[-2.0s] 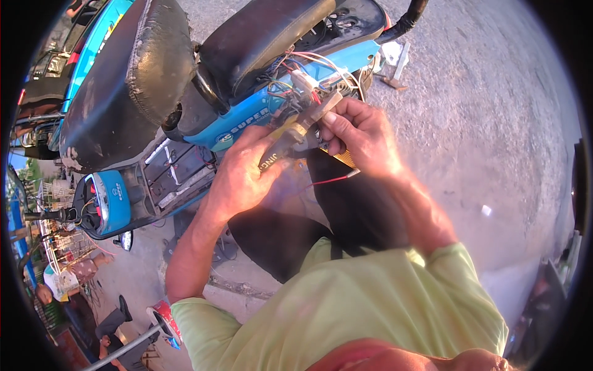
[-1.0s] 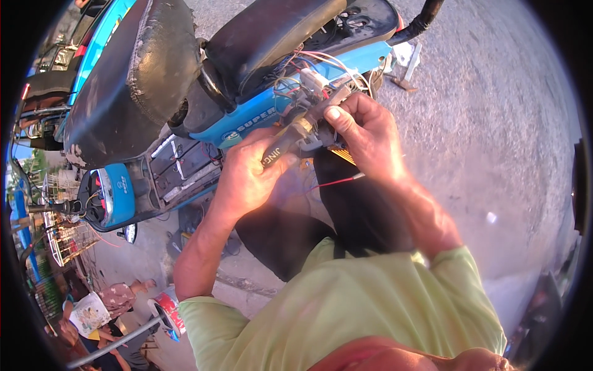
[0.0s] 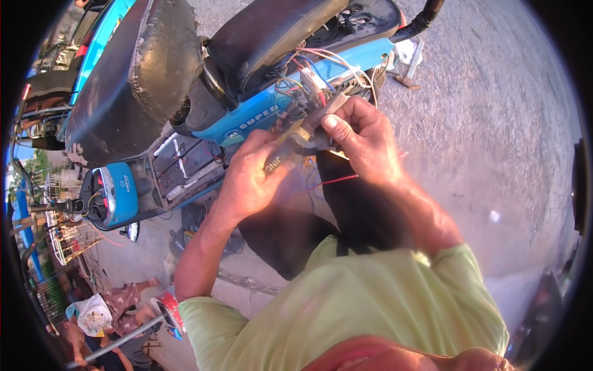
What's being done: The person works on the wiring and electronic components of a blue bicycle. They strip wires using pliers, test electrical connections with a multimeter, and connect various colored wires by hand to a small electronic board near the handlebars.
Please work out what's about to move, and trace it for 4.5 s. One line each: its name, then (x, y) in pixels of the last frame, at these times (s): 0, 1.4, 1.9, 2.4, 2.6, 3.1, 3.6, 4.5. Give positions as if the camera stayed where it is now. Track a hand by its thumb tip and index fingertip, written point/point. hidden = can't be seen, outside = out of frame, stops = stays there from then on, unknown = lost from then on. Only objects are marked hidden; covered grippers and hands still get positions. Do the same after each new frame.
pliers with black and yellow handles: (301, 134) (304, 134) (305, 131) (301, 127) (300, 130) (293, 144) (287, 157) (287, 155)
left hand: (291, 166)/(287, 149) (295, 165)/(291, 145) (293, 158)/(288, 140) (286, 159)/(280, 143) (289, 168)/(284, 156) (287, 181)/(285, 167) (284, 193)/(278, 177) (279, 183)/(271, 175)

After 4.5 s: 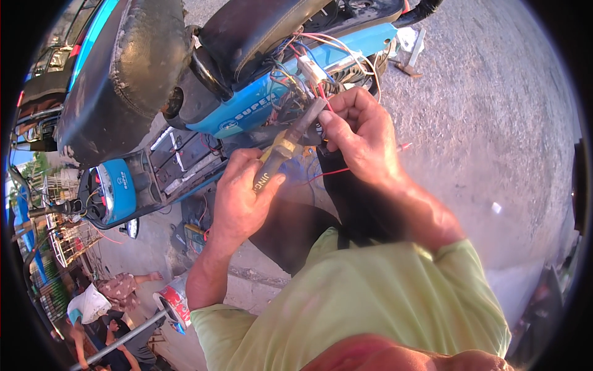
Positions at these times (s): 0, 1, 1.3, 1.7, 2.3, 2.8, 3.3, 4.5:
pliers with black and yellow handles: (285, 146) (276, 143) (271, 141) (270, 143) (280, 143) (282, 143) (279, 144) (295, 199)
left hand: (278, 176)/(269, 168) (264, 167)/(255, 156) (255, 168)/(249, 154) (257, 168)/(247, 155) (273, 173)/(267, 158) (274, 171)/(266, 157) (271, 170)/(260, 160) (290, 210)/(290, 199)
right hand: (324, 117)/(328, 113) (311, 118)/(329, 123) (309, 118)/(330, 124) (312, 119)/(323, 121) (330, 109)/(326, 115) (331, 110)/(325, 116) (321, 116)/(323, 118) (321, 105)/(318, 116)

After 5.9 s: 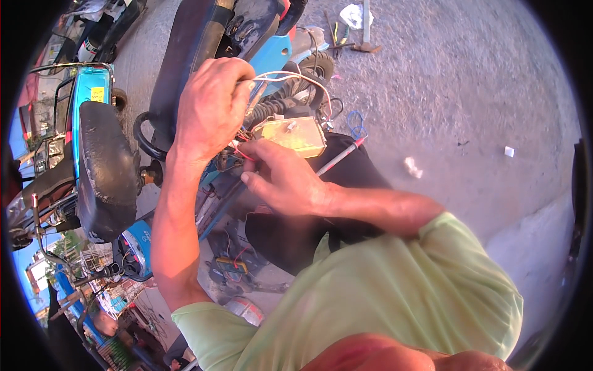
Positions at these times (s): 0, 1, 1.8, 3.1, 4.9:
long white wire: (295, 74) (195, 107) (271, 141) (300, 125) (308, 89)
red wires with white connector: (237, 148) (237, 135) (238, 129) stops
left hand: (244, 81)/(247, 73) (157, 133)/(166, 119) (231, 182)/(222, 173) (201, 179)/(210, 173) (260, 154)/(253, 153)
right hand: (250, 176)/(243, 149) (252, 175)/(247, 151) (253, 168)/(246, 149) (262, 148)/(251, 140) (265, 123)/(270, 136)

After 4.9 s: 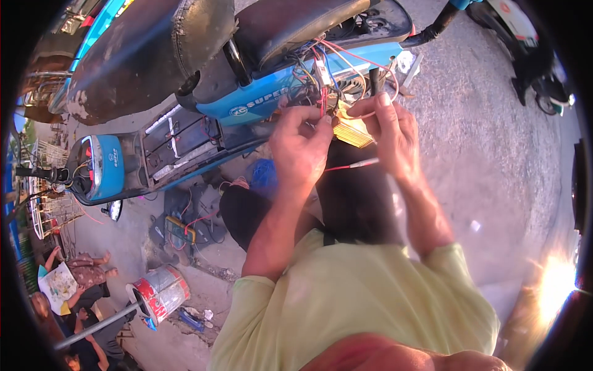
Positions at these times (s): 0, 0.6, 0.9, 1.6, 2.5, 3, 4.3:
long white wire: (395, 95) (390, 93) (392, 93) (391, 95) (386, 95) (388, 95) (380, 105)
left hand: (325, 120)/(319, 116) (340, 118)/(334, 115) (341, 121)/(339, 114) (327, 108)/(329, 98) (323, 110)/(322, 105) (324, 114)/(324, 106) (335, 106)/(333, 105)
right hand: (379, 95)/(354, 109) (347, 105)/(342, 104) (344, 106)/(344, 100) (345, 108)/(346, 103) (334, 111)/(334, 104) (334, 114)/(335, 105) (332, 111)/(338, 107)

